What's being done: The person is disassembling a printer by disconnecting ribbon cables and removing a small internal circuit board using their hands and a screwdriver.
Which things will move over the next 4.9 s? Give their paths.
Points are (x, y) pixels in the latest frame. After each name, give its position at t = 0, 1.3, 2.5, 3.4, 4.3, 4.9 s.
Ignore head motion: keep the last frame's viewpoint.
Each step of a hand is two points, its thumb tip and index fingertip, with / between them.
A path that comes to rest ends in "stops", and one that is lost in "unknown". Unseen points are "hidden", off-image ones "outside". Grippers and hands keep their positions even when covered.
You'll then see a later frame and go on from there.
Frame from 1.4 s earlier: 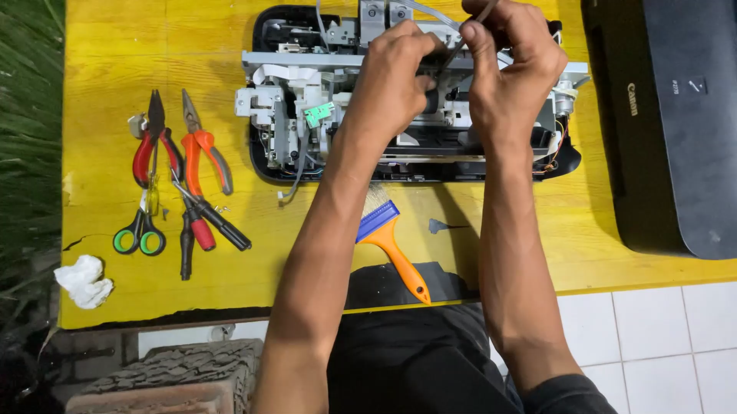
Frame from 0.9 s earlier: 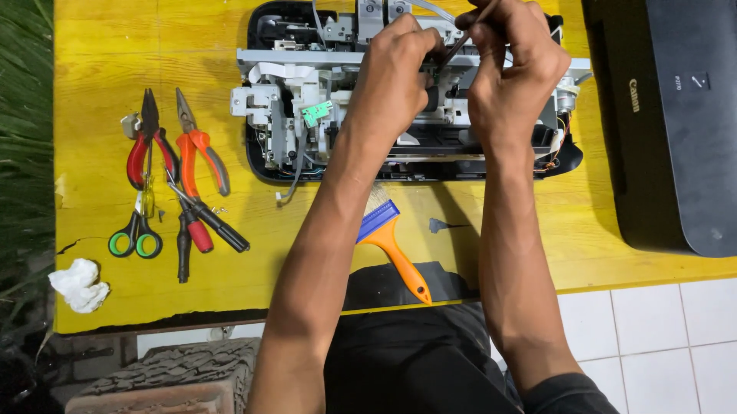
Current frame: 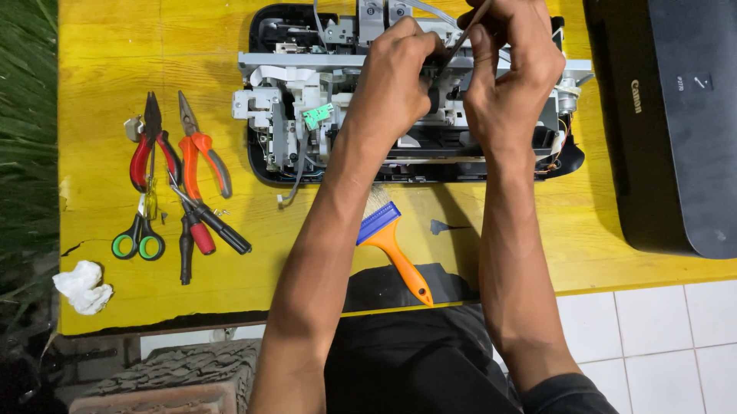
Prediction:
long yellow-handled screwdriver: (470, 30) (545, 6) (219, 165) (227, 161) (226, 152) (226, 152)
small metal screw: hidden hidden hidden (215, 243) (205, 226) (205, 234)
left hand: (411, 78)/(436, 60) (441, 49)/(455, 18) (244, 247)/(245, 241) (212, 243)/(207, 240) (202, 227)/(204, 223) (205, 237)/(192, 226)
right hand: (483, 25)/(475, 31) (551, 1)/outside (240, 223)/(235, 207) (242, 219)/(232, 191) (241, 218)/(224, 211) (237, 216)/(218, 214)

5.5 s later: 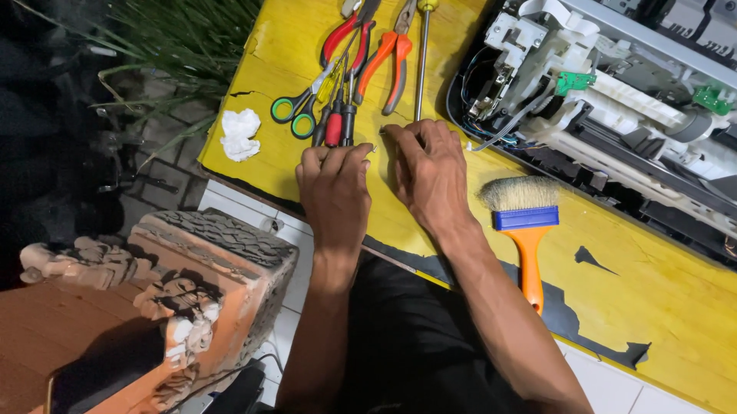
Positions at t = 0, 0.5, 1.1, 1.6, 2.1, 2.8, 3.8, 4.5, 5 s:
small dark green circuit board: (712, 100) (712, 100) (712, 100) (712, 100) (712, 100) (712, 100) (707, 100) (701, 105) (698, 107)
left hand: (369, 161)/(367, 145) (364, 156)/(362, 137) (409, 139)/(418, 121) (484, 102)/(495, 91) (627, 29)/(671, 4) (638, 28)/(658, 36) (609, 10)/(630, 7) outside (577, 22)/(587, 13)
right hand: (405, 149)/(387, 134) (410, 142)/(393, 129) (416, 136)/(406, 112) (492, 234)/(501, 138) outside (735, 135)/outside (720, 130)/outside (714, 130)/(731, 116) (699, 134)/(722, 130)

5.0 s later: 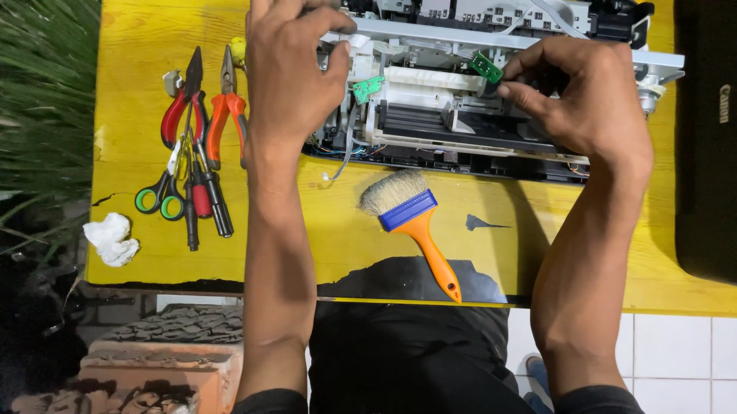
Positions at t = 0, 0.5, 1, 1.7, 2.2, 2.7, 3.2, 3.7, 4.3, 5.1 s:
small dark green circuit board: (486, 68) (484, 69) (487, 65) (486, 66) (485, 76) (489, 60) (489, 12) hidden hidden hidden
white ribbon cable: (327, 37) (327, 37) (327, 37) (327, 37) (327, 37) (357, 39) (387, 41) (416, 43) (401, 30) (411, 30)
left hand: (345, 38)/(347, 29) (405, 46)/(410, 31) (432, 37)/(447, 17) (417, 41)/(442, 16) (435, 65)/(447, 13) (368, 9)/outside (356, 54)/(348, 42) (377, 87)/(359, 72) (374, 82)/(355, 69) (348, 52)/(335, 20)
right hand: (498, 89)/(510, 80) (492, 96)/(509, 78) (496, 84)/(512, 76) (500, 81)/(513, 80) (506, 83)/(504, 75) (515, 51)/(509, 50) outside (448, 54)/(453, 46) (432, 16)/(437, 5) (444, 19)/(448, 6)

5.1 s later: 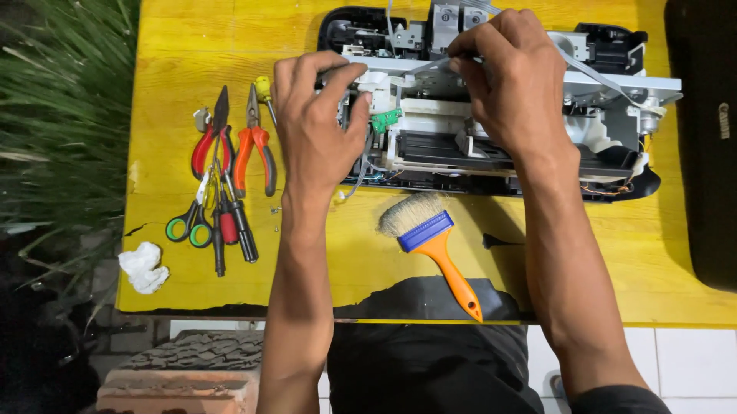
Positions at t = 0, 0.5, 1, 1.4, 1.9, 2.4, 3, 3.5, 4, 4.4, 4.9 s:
white ribbon cable: (426, 68) (414, 69) (402, 71) (372, 64) (368, 78) (369, 80) (369, 81) (367, 78) (367, 76) (367, 76) (351, 75)
left hand: (369, 90)/(358, 63) (376, 90)/(380, 67) (354, 89)/(352, 60) (351, 93)/(347, 69) (347, 94)/(347, 69) (348, 91)/(349, 69) (351, 88)/(352, 75) (351, 83)/(350, 73) (353, 83)/(354, 65) (343, 79)/(349, 65) (327, 65)/(336, 39)
right hand: (456, 57)/(460, 47) (455, 60)/(459, 50) (444, 68)/(449, 52) (391, 75)/(386, 47) (382, 85)/(383, 64) (386, 88)/(390, 66) (388, 84)/(390, 65) (381, 89)/(386, 64) (381, 72)/(387, 64) (383, 70)/(392, 65) (380, 85)/(385, 66)

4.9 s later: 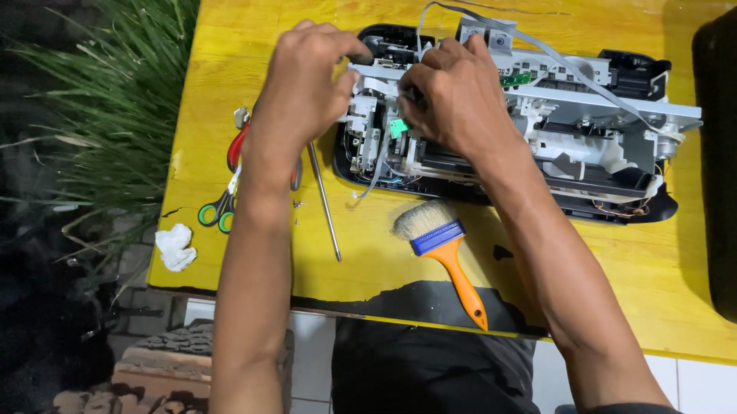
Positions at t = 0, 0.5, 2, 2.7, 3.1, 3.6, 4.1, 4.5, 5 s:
white ribbon cable: (380, 86) (393, 89) (394, 89) (396, 88) (394, 87) (393, 87) (391, 87) (392, 89) (390, 95)
left hand: (360, 76)/(370, 53) (364, 92)/(373, 85) (365, 86)/(376, 70) (363, 84)/(374, 75) (384, 93)/(378, 73) (381, 91)/(378, 76) (381, 90)/(378, 84) (374, 95)/(377, 82) (383, 107)/(390, 77)

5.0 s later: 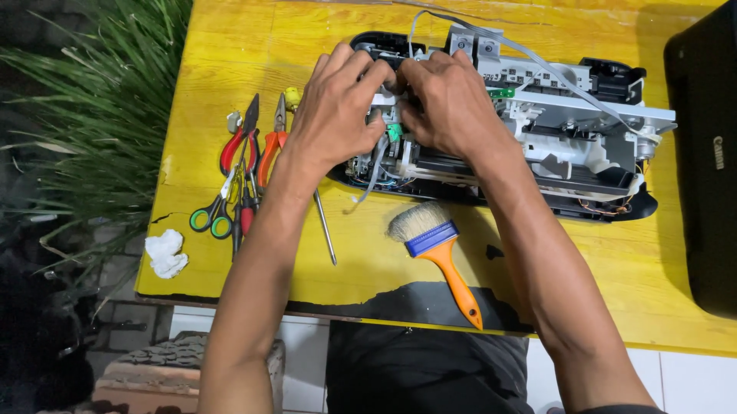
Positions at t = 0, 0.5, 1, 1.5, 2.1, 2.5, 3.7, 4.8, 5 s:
white ribbon cable: (385, 99) (393, 96) (394, 92) (393, 91) (413, 92) (425, 85) (422, 85) (419, 89) (416, 90)
left hand: (378, 111)/(385, 81) (403, 101)/(391, 79) (398, 93)/(397, 82) (399, 92)/(400, 83) (407, 107)/(408, 77) (408, 105)/(404, 80) (411, 69)/(408, 65) (400, 89)/(406, 70) (398, 86)/(404, 76)
right hand: (411, 103)/(407, 89) (445, 56)/(441, 52) (429, 88)/(427, 77) (460, 65)/(453, 56) (449, 87)/(441, 81) (450, 87)/(441, 79) (447, 81)/(447, 78) (433, 95)/(438, 73) (425, 94)/(432, 81)

